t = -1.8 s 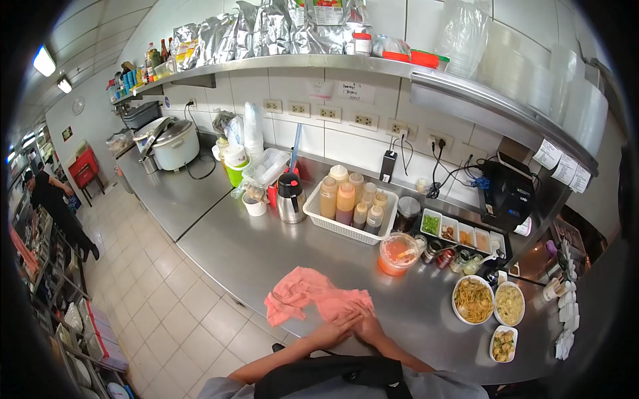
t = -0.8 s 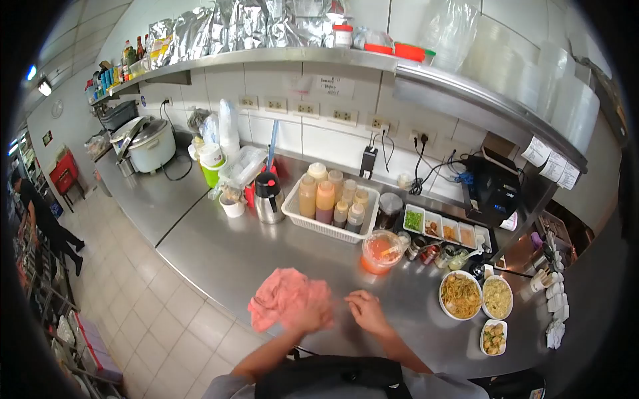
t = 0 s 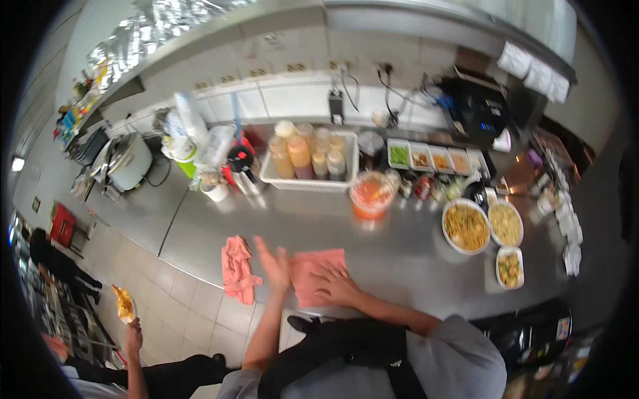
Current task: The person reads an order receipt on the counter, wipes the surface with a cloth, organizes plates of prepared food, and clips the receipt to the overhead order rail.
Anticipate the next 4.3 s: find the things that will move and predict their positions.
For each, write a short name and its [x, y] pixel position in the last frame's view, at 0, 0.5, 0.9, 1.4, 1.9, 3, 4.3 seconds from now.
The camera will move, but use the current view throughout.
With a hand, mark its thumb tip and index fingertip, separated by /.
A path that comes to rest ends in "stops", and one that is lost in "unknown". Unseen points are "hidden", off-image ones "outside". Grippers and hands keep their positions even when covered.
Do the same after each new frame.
crumpled pink cloth: [239, 269] [277, 266] [319, 263] [312, 257] stops
folded pink cloth: [319, 276] [419, 275] [361, 256] [349, 249] [347, 248] [382, 242] [349, 256]
white square plate of tempura: [124, 304] [124, 304] [124, 304] [124, 304] [239, 216] [382, 264] [403, 279]
piece of shrimp tempura: hidden hidden hidden hidden hidden [357, 264] [381, 283]
left hand: [284, 250]/[260, 239] [290, 275]/[293, 267] [325, 274]/[330, 265] [263, 244]/[266, 241] [220, 232]/[223, 231] [335, 276]/[334, 263] [372, 286]/[376, 276]
right hand: [321, 294]/[316, 282] [410, 292]/[413, 274] [351, 272]/[344, 256] [341, 262]/[334, 245] [338, 259]/[335, 244] [384, 254]/[372, 246] [417, 318]/[411, 314]

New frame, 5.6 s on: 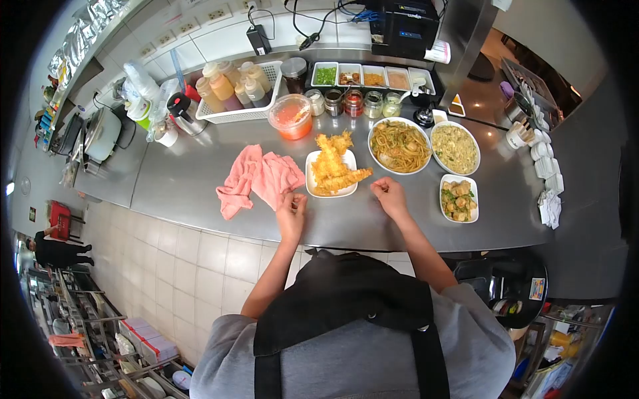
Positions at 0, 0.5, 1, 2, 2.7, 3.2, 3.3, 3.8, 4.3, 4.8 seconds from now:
small metal tongs: hidden [423, 88] [428, 91] [372, 186] [373, 165] [358, 159] [355, 157] [334, 157] [325, 156] [339, 148]
piece of shrimp tempura: [342, 181] [342, 181] [342, 181] [342, 181] [339, 171] [330, 171] [330, 172] [321, 172] [322, 170] [323, 165]
left hand: [303, 198]/[300, 197] [280, 202]/[280, 198] [283, 207]/[284, 204] [303, 203]/[298, 195] [314, 192]/[306, 186] [313, 190]/[309, 190] [313, 192]/[310, 193] [310, 192]/[302, 191] [313, 189]/[307, 185] [310, 185]/[306, 180]
right hand: [375, 186]/[375, 184] [425, 95]/[429, 92] [436, 89]/[443, 92] [380, 197]/[377, 196] [380, 175]/[380, 176] [367, 170]/[367, 167] [363, 167]/[365, 162] [342, 162]/[346, 151] [334, 165]/[333, 150] [350, 154]/[354, 145]

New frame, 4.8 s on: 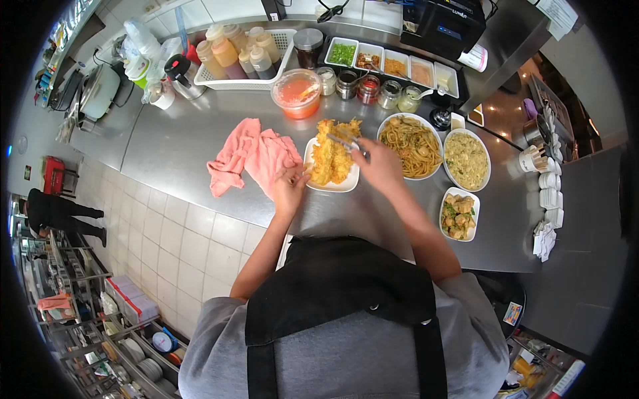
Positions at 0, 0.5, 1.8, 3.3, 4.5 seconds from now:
white square plate of tempura: [332, 163] [332, 163] [331, 163] [398, 226] [422, 218]
small metal tongs: [344, 144] [345, 128] hidden hidden hidden
left hand: [307, 175]/[303, 170] [310, 155]/[306, 153] [309, 181]/[310, 173] [378, 246]/[377, 236] [382, 261]/[368, 258]
right hand: [357, 153]/[362, 142] [357, 134]/[355, 133] [439, 119]/[443, 105] [476, 235]/[469, 230] [537, 24]/outside

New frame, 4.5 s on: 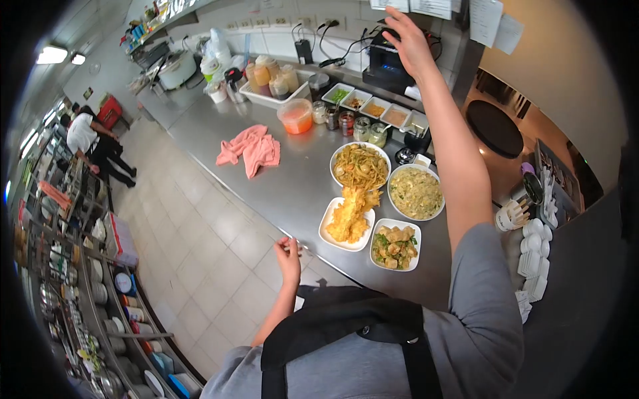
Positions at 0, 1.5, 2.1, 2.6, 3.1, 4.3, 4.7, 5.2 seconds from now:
white bowl of fried rice: [416, 192] [416, 192] [416, 192] [416, 192] [416, 192] [446, 205] [488, 181] [502, 164]
white paper order receipt: [390, 5] [287, 212] [288, 214] [343, 43] outside hidden hidden hidden
left hand: [294, 239]/[286, 236] [287, 229]/[278, 220] [285, 229]/[277, 218] [283, 211]/[280, 207] [297, 232]/[292, 239] [312, 239]/[308, 229] stops
right hand: [389, 21]/[386, 9] [294, 224]/[285, 223] [302, 207]/[296, 206] [343, 49]/[336, 44] [398, 1]/outside [460, 222]/[455, 222] [488, 196]/[486, 196] [459, 200]/[452, 201]

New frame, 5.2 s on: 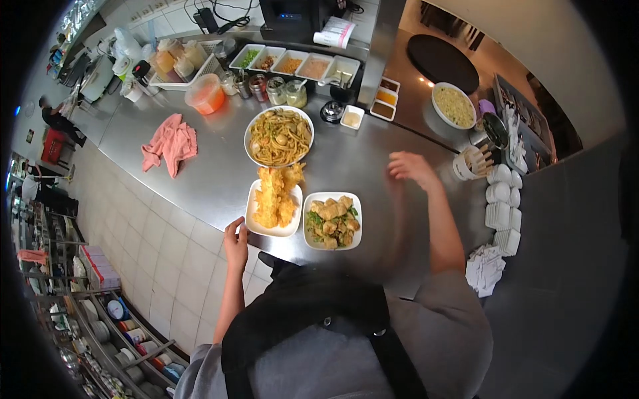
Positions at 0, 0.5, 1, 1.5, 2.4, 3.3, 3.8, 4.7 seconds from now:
white square plate of tempura: [274, 206] [274, 207] [303, 213] [347, 194] [370, 183] [418, 130] [417, 113] [416, 110]
white square dish of stir-fry: [332, 220] [336, 218] [415, 145] [415, 75] stops
white bowl of fried noodles: [279, 136] [279, 136] [279, 136] [279, 136] [279, 136] [279, 136] [279, 136] [312, 167]
left hand: [243, 227]/[241, 219] [249, 224]/[247, 213] [277, 230]/[273, 217] [320, 212]/[316, 198] [343, 196]/[343, 181] [315, 199]/[305, 185] [261, 170]/[251, 165] [292, 190]/[284, 179]
right hand: [404, 155]/[395, 156] [366, 206]/[364, 213] [439, 158]/[433, 162] [429, 88]/[426, 93] [414, 188]/[406, 188] [434, 149]/[428, 147] [432, 131]/[426, 131] [449, 161]/[465, 160]

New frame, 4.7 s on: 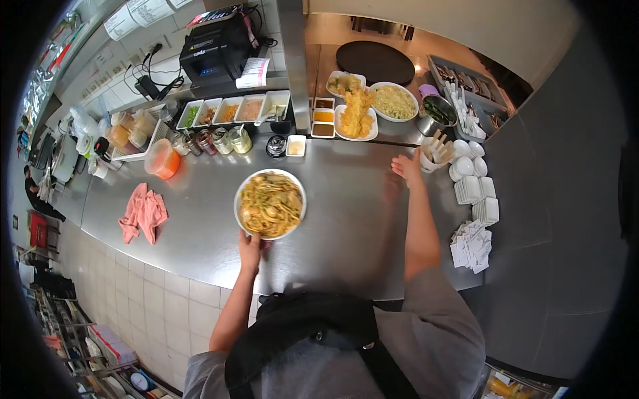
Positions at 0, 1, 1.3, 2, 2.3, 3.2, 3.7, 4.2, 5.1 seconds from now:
white bowl of fried noodles: [270, 203] [389, 175] [398, 160] stops
white paper order receipt: [149, 9] [149, 9] [149, 9] [149, 9] [158, 25] [298, 235] stops
wooden clothespin: hidden hidden hidden hidden hidden [443, 147] [328, 236] hidden hidden
left hand: [257, 230]/[248, 221] [274, 244]/[262, 231] [271, 250]/[262, 239] [134, 35]/[141, 32] [152, 52]/[157, 57] [296, 250]/[294, 237] stops
right hand: [400, 157]/[417, 150] [400, 200]/[398, 194] [404, 182]/[404, 177] [380, 213]/[377, 208] [402, 222]/[398, 218] [448, 146]/[448, 142] [338, 219]/[330, 225] outside [322, 333]/[316, 326]

